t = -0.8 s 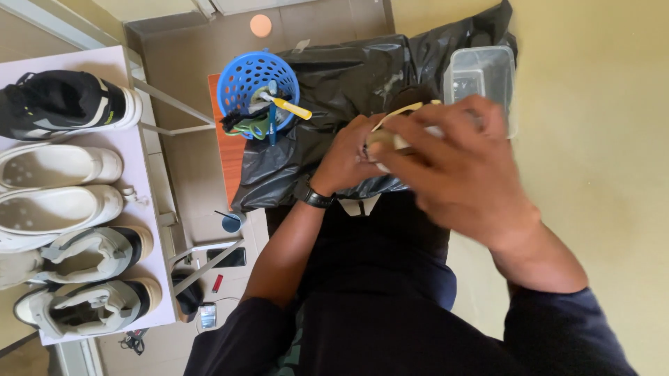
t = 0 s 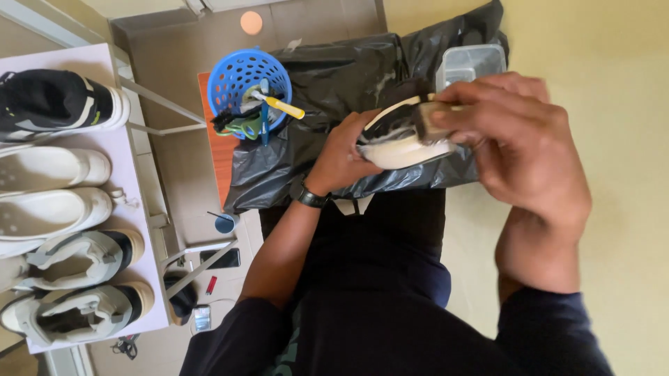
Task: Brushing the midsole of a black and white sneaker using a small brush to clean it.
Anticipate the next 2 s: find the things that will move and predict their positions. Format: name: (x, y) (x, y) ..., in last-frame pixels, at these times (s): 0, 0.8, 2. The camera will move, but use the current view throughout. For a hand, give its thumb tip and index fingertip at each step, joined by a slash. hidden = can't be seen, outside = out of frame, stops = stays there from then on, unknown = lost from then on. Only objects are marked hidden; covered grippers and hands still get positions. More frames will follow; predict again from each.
black and white sneaker: (402, 134) (379, 112) (390, 126)
left hand: (388, 164)/(385, 113) (381, 152)/(365, 95) (387, 161)/(378, 108)
right hand: (454, 122)/(435, 123) (442, 129)/(460, 119) (449, 126)/(444, 126)

